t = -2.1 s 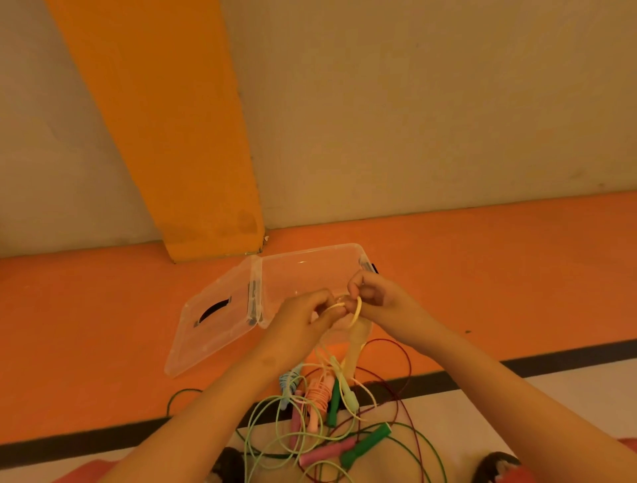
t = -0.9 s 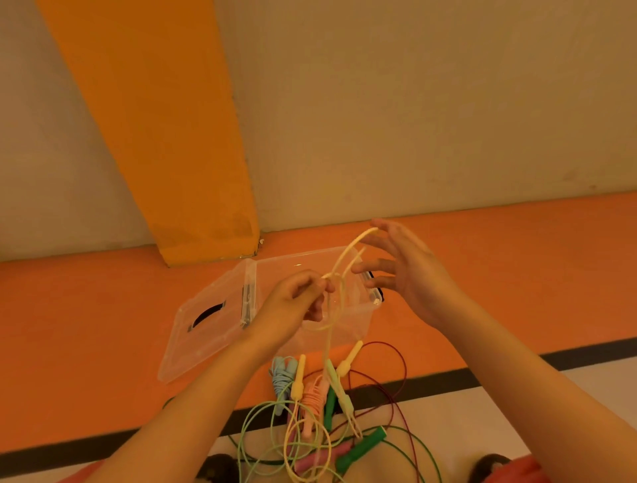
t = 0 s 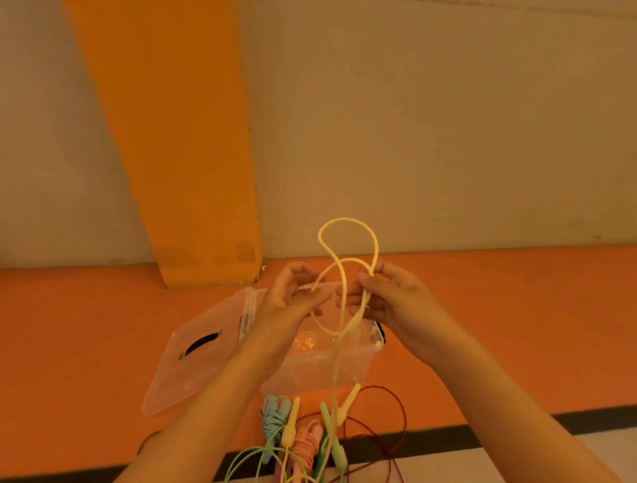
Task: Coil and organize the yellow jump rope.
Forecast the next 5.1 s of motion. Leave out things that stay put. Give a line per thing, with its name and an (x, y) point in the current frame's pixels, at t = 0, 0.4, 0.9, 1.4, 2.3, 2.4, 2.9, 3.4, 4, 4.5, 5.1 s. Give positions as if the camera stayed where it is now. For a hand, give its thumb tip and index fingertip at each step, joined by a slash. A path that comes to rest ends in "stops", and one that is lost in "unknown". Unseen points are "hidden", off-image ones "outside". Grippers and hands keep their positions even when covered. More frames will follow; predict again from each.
yellow jump rope: (341, 331) (336, 328) (323, 346) (326, 350) (326, 359) (325, 355) (323, 357) (349, 358) (357, 363) (347, 368) (327, 364)
left hand: (337, 290)/(324, 277) (341, 300)/(351, 308) (326, 275)/(342, 293) (339, 333)/(337, 317) (327, 316)/(324, 305) (336, 343)/(338, 330) (319, 297)/(324, 306) (343, 346)/(342, 335) (350, 362)/(359, 352) (338, 322)/(341, 317) (292, 293)/(291, 294)
right hand: (356, 278)/(354, 279) (362, 283)/(360, 281) (311, 349)/(311, 347) (336, 302)/(334, 302) (327, 332)/(324, 326) (336, 318)/(333, 313) (317, 372)/(315, 367) (345, 315)/(341, 311) (352, 314)/(348, 310) (350, 347)/(349, 343) (328, 384)/(321, 375)

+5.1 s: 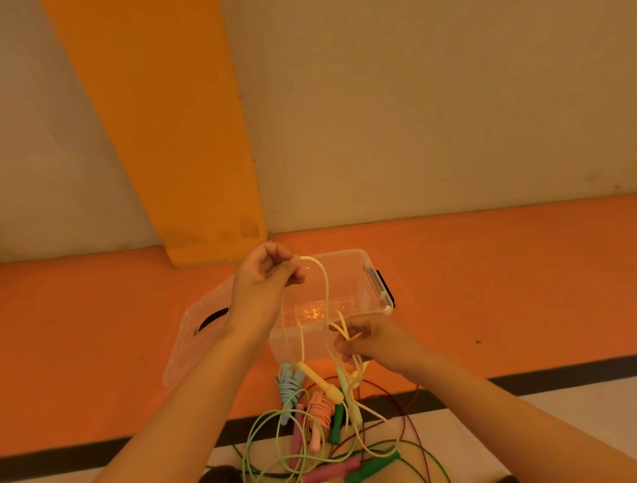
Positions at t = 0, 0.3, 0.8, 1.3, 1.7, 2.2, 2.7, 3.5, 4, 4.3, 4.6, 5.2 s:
yellow jump rope: (334, 329) (337, 327) (352, 332) (346, 335) (339, 336) (333, 333) (333, 319) (338, 346) (341, 340) (344, 337) (346, 328) (326, 347)
left hand: (293, 259)/(292, 259) (292, 255)/(288, 256) (294, 260)/(289, 257) (297, 258)/(289, 251) (300, 268)/(291, 254) (341, 329)/(337, 303) (324, 310)/(323, 319) (311, 295)/(311, 296) (332, 343)/(326, 330) (333, 335)/(323, 327) (334, 332)/(334, 333) (279, 250)/(293, 253)
right hand: (338, 348)/(330, 340) (333, 342)/(326, 331) (339, 301)/(340, 292) (330, 311)/(329, 292) (329, 307)/(327, 296) (321, 269)/(322, 266) (338, 273)/(332, 269) (320, 319)/(315, 317) (332, 290)/(327, 291) (338, 286)/(334, 285) (342, 281)/(336, 279) (326, 317)/(318, 311)

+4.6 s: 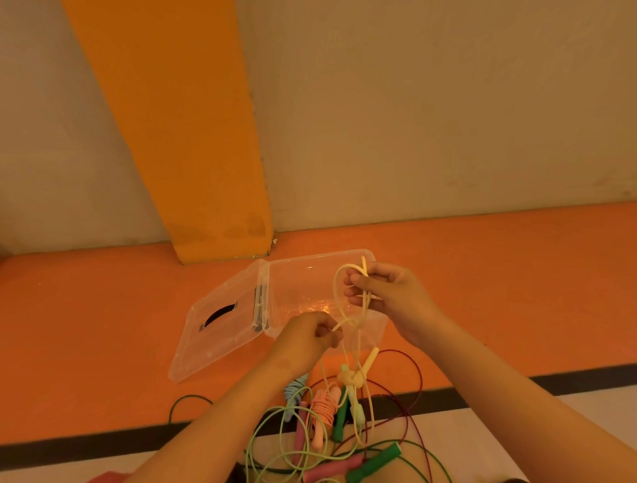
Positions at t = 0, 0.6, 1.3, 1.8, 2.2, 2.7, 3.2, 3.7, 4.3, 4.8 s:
yellow jump rope: (354, 327) (335, 344) (341, 337) (338, 328) (326, 334) (323, 321) (342, 323) (351, 321) (330, 338) (319, 326)
left hand: (342, 330)/(342, 331) (291, 247)/(305, 250) (311, 269)/(292, 240) (343, 295)/(344, 305) (324, 266)/(328, 270) (321, 271)/(321, 259) (334, 287)/(336, 261) (289, 260)/(288, 246) (351, 302)/(353, 303) (286, 248)/(302, 248)
right hand: (352, 279)/(346, 277) (335, 315)/(327, 309) (340, 298)/(335, 298) (345, 287)/(340, 278) (332, 321)/(325, 312) (329, 310)/(322, 306) (347, 282)/(340, 285) (353, 283)/(348, 288) (356, 262)/(336, 268) (385, 270)/(377, 271)

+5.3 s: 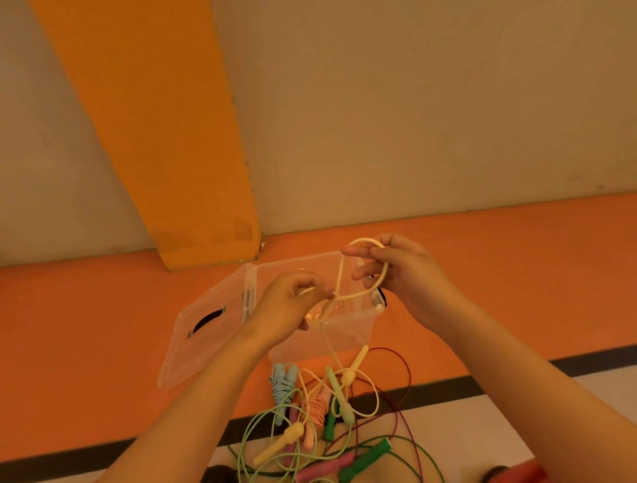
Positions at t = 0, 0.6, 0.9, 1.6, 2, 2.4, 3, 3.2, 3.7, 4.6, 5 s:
yellow jump rope: (324, 327) (323, 340) (317, 341) (344, 348) (332, 362) (354, 361) (347, 353) (347, 351) (333, 343) (353, 349) (346, 347)
left hand: (330, 284)/(332, 298) (270, 225)/(286, 232) (289, 241)/(303, 244) (299, 258)/(312, 268) (316, 260)/(331, 285) (308, 273)/(285, 255) (279, 250)/(283, 244) (338, 293)/(336, 291) (352, 307)/(340, 296) (340, 305)/(335, 324) (307, 265)/(303, 257)
right hand: (370, 250)/(372, 251) (334, 317)/(334, 306) (327, 307)/(333, 299) (349, 267)/(354, 273) (340, 280)/(333, 291) (350, 291)/(350, 299) (344, 303)/(342, 322) (340, 281)/(342, 298) (349, 271)/(344, 291) (345, 281)/(345, 295) (360, 288)/(356, 302)

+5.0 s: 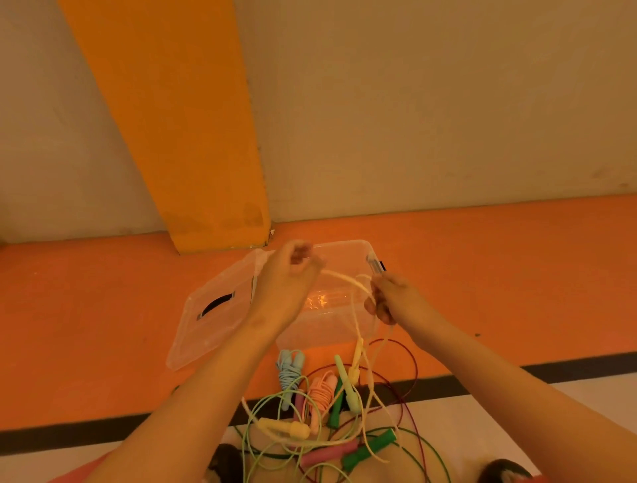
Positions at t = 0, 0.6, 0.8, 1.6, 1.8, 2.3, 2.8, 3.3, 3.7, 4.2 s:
yellow jump rope: (359, 337) (361, 336) (364, 337) (348, 338) (357, 336) (359, 318) (365, 316) (352, 306) (327, 299) (338, 305)
left hand: (323, 252)/(318, 243) (316, 242)/(323, 252) (373, 286)/(360, 287) (296, 241)/(303, 249) (345, 278)/(325, 269) (360, 302)/(370, 304) (327, 249)/(341, 261) (359, 280)/(371, 293) (323, 235)/(337, 245) (358, 283)/(363, 276)
right hand: (375, 277)/(370, 291) (378, 288)/(371, 302) (374, 258)/(369, 272) (364, 268)/(356, 287) (356, 253)/(353, 267) (370, 215)/(369, 231) (370, 236)/(361, 247) (370, 229)/(364, 203) (330, 315)/(321, 322) (365, 232)/(356, 234)

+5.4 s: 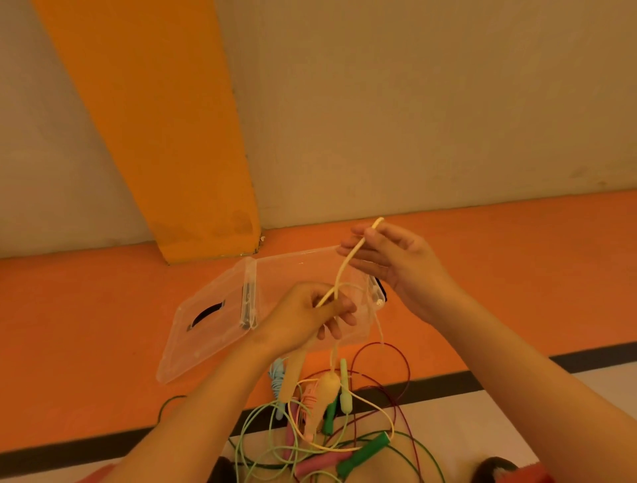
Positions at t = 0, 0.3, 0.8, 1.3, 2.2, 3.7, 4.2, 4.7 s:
yellow jump rope: (335, 319) (319, 324) (352, 320) (330, 301) (343, 263) (351, 252) (358, 263) (333, 270)
left hand: (348, 301)/(354, 310) (340, 270)/(345, 283) (361, 310)/(361, 300) (335, 264)/(333, 254) (348, 269)/(351, 259) (367, 259)/(371, 275) (373, 279)/(385, 286) (346, 277)/(348, 283)
right hand: (364, 231)/(349, 234) (333, 326)/(328, 323) (358, 247)/(350, 248) (329, 298)/(319, 304) (332, 251)/(322, 250) (345, 236)/(332, 263) (401, 197)/(371, 191) (363, 220)/(333, 276)

